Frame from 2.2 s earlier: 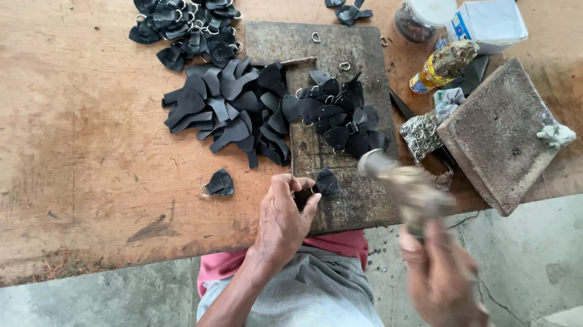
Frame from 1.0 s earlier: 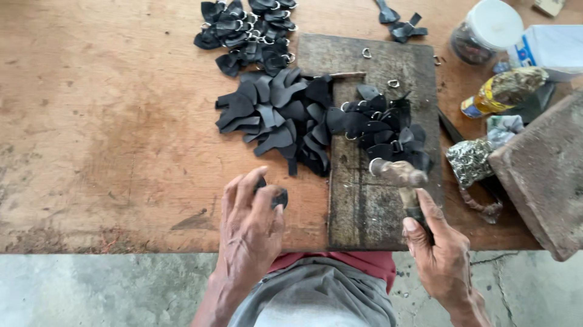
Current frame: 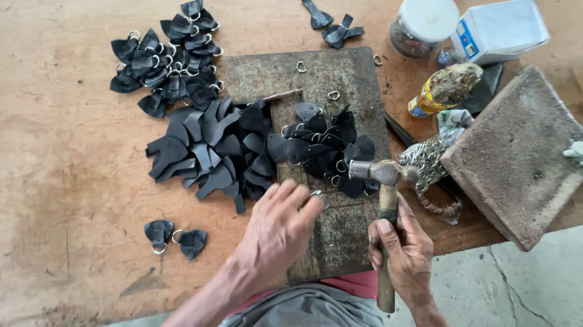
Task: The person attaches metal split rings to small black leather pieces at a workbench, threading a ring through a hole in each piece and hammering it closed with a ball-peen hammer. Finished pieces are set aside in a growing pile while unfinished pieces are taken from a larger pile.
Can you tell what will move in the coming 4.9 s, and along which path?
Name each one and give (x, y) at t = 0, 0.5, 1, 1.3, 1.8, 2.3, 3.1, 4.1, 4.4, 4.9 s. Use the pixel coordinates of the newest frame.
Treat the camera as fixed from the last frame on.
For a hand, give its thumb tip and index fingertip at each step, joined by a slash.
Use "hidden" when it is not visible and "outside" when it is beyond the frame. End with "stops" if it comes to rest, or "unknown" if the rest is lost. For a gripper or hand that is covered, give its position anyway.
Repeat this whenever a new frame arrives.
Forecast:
ball-peen hammer: (388, 202) (382, 195) (369, 223) (464, 254) (445, 253) (405, 232) (380, 190) (385, 192) (381, 192) (388, 233)
black leather tab with ring: (319, 200) (314, 227) (308, 226) (310, 227) (310, 228) (309, 227) (173, 235) (165, 234) stops
black leather tab with ring: hidden hidden hidden hidden hidden hidden hidden (309, 224) (299, 226) (324, 228)
left hand: (308, 217)/(315, 208) (291, 236)/(309, 216) (307, 223)/(292, 187) (312, 228)/(287, 197) (314, 226)/(289, 200) (315, 227)/(288, 202) (213, 222)/(200, 196) (289, 221)/(312, 213) (281, 232)/(291, 210) (319, 235)/(306, 209)
right hand: (381, 224)/(390, 188) (377, 220)/(385, 181) (378, 258)/(382, 212) (412, 278)/(430, 230) (391, 282)/(404, 230) (393, 271)/(417, 227) (379, 216)/(384, 179) (381, 217)/(387, 181) (380, 219)/(387, 182) (391, 273)/(396, 223)

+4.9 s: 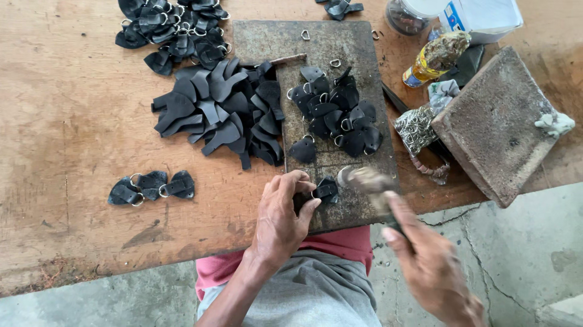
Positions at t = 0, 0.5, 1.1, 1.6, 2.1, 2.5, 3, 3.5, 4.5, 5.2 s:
ball-peen hammer: (383, 200) (383, 199) (501, 213) (380, 197) (372, 160) (381, 152) (376, 155) (361, 196) (357, 195) (388, 187)
black leather tab with ring: (325, 190) (325, 190) (324, 187) (322, 187) (195, 191) (163, 180) stops
black leather tab with ring: (302, 150) (302, 150) (302, 150) (302, 150) (302, 150) (302, 150) (316, 181) (314, 182) (314, 178) (315, 177)
left hand: (318, 202)/(307, 176) (316, 198)/(299, 173) (318, 198)/(298, 176) (319, 195)/(297, 176) (209, 202)/(202, 187) (291, 170)/(286, 157) (304, 180)/(320, 171) (303, 193)/(295, 150) (309, 191)/(291, 151) (309, 189)/(289, 151)
right hand: (386, 237)/(390, 190) (400, 236)/(406, 195) (448, 239)/(456, 216) (384, 222)/(393, 181) (372, 185)/(373, 154) (381, 177)/(382, 144) (376, 178)/(378, 147) (368, 223)/(370, 184) (372, 237)/(370, 199) (392, 224)/(401, 181)

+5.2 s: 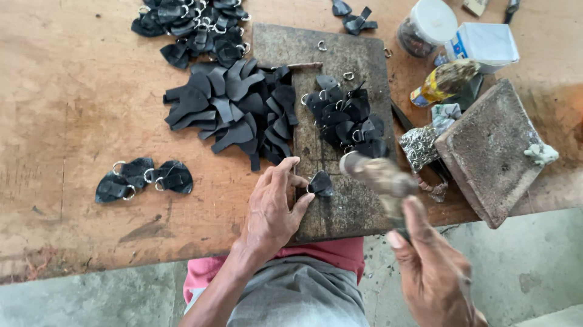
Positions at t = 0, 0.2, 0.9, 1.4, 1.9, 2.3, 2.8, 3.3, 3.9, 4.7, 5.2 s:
ball-peen hammer: (392, 200) (344, 201) (384, 173) (394, 177) (397, 180) (393, 176) (393, 176) (390, 175) (389, 172) (387, 170) (359, 220)
black leather tab with ring: (320, 184) (316, 183) (186, 180) (180, 176) stops
bunch of black leather tabs with rings: (332, 109) (332, 109) (332, 109) (332, 109) (333, 115) (331, 118) (333, 127) (333, 124) (332, 139) stops
black leather tab with ring: hidden hidden hidden hidden hidden hidden hidden hidden (333, 196) (315, 197) (319, 195)
left hand: (309, 196)/(295, 156) (308, 198)/(295, 156) (188, 196)/(176, 170) (321, 96)/(324, 79) (333, 113)/(327, 95) (339, 159)/(344, 129) (345, 154)/(320, 106) (324, 128)/(344, 109) (316, 212)/(341, 171) (304, 214)/(300, 189) (308, 212)/(302, 176)
right hand: (391, 237)/(406, 195) (356, 237)/(358, 193) (380, 197)/(389, 162) (387, 200)/(399, 168) (388, 202)/(405, 171) (383, 199)/(400, 166) (382, 199)/(399, 167) (380, 200)/(395, 167) (380, 195)/(395, 163) (379, 195)/(393, 162) (367, 253)/(373, 210)

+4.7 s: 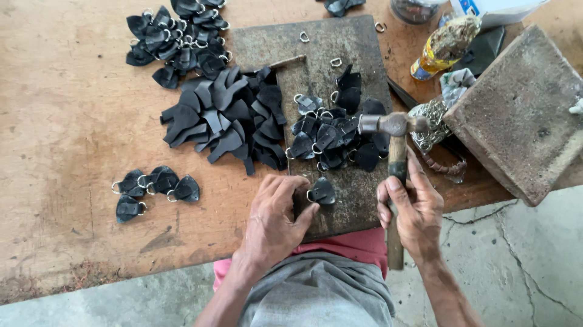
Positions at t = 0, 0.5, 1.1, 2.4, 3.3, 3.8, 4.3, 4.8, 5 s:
ball-peen hammer: (397, 154) (369, 211) (366, 212) (394, 181) (406, 169) (397, 169) (391, 167) (396, 191) (484, 215)
black leather tab with ring: (322, 192) (326, 189) (328, 187) (330, 183) (178, 192) (172, 200) stops
black leather tab with ring: (302, 147) (302, 147) (302, 147) (302, 147) (302, 147) (306, 144) (312, 186) (318, 192) (318, 191)
left hand: (313, 210)/(305, 185) (318, 207)/(305, 172) (322, 203)/(307, 168) (333, 203)/(316, 166) (214, 190)/(183, 162) (301, 155)/(319, 137) (308, 200)/(307, 170) (313, 200)/(298, 168) (316, 201)/(298, 172)
right hand: (391, 182)/(404, 144) (382, 245)/(382, 199) (377, 245)/(377, 199) (398, 212)/(409, 168) (402, 191)/(407, 156) (392, 192)/(400, 156) (386, 191)/(395, 154) (403, 225)/(410, 183) (440, 237)/(458, 195)

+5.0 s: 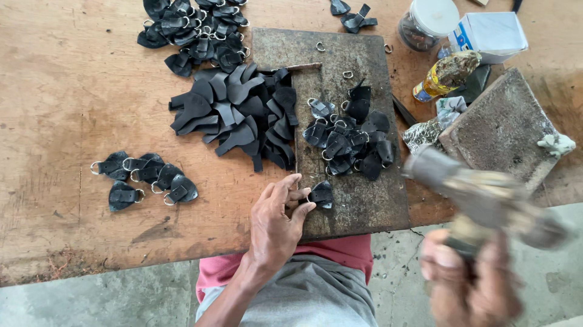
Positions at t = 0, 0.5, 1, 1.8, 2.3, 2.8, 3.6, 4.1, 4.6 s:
ball-peen hammer: (474, 227) (508, 248) (481, 223) (377, 177) (400, 157) (389, 158) (360, 212) (358, 204) (374, 216)
black leather tab with ring: (320, 194) (320, 191) (319, 189) (215, 183) (181, 179) stops
left hand: (311, 205)/(298, 175) (314, 204)/(298, 172) (316, 203)/(297, 171) (230, 196)/(217, 170) (251, 185)/(242, 160) (332, 167)/(327, 160) (318, 209)/(305, 181) (319, 211)/(303, 188) (319, 208)/(299, 186)
right hand: (433, 245)/(451, 208) (442, 257)/(460, 216) (403, 244)/(405, 212) (374, 202)/(379, 171) (390, 184)/(399, 149) (379, 183)/(389, 151) (374, 246)/(372, 202) (377, 242)/(379, 198) (392, 255)/(397, 215)

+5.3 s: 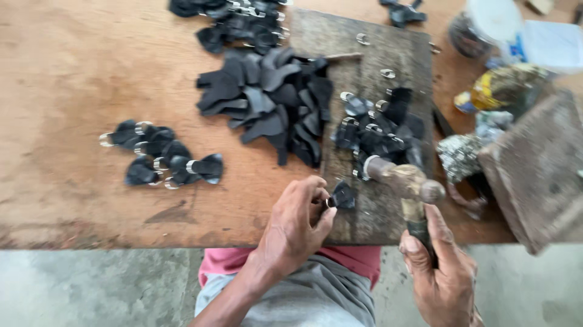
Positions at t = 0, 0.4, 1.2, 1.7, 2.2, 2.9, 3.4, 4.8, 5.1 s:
ball-peen hammer: (413, 209) (409, 182) (412, 181) (404, 177) (380, 211) (378, 210) (381, 228) (421, 175) (425, 178)
black leather tab with ring: (341, 196) (219, 168) (206, 159) stops
black leather tab with ring: (346, 134) (346, 134) (341, 136) (348, 187) (347, 191) (344, 203) (343, 200) (254, 178) (231, 164)
left hand: (331, 211)/(323, 187) (235, 186)/(229, 162) (330, 142)/(348, 133) (327, 191)/(327, 187) (332, 204)/(327, 182) (332, 212)/(321, 186) (330, 213)/(318, 186) (252, 195)/(257, 165) (250, 180)/(244, 152)
right hand: (409, 239)/(428, 202) (404, 207)/(414, 177) (404, 207)/(415, 173) (397, 204)/(407, 169) (381, 244)/(391, 205) (391, 253)/(398, 211) (389, 271)/(399, 230) (410, 201)/(415, 169) (417, 206)/(424, 176)

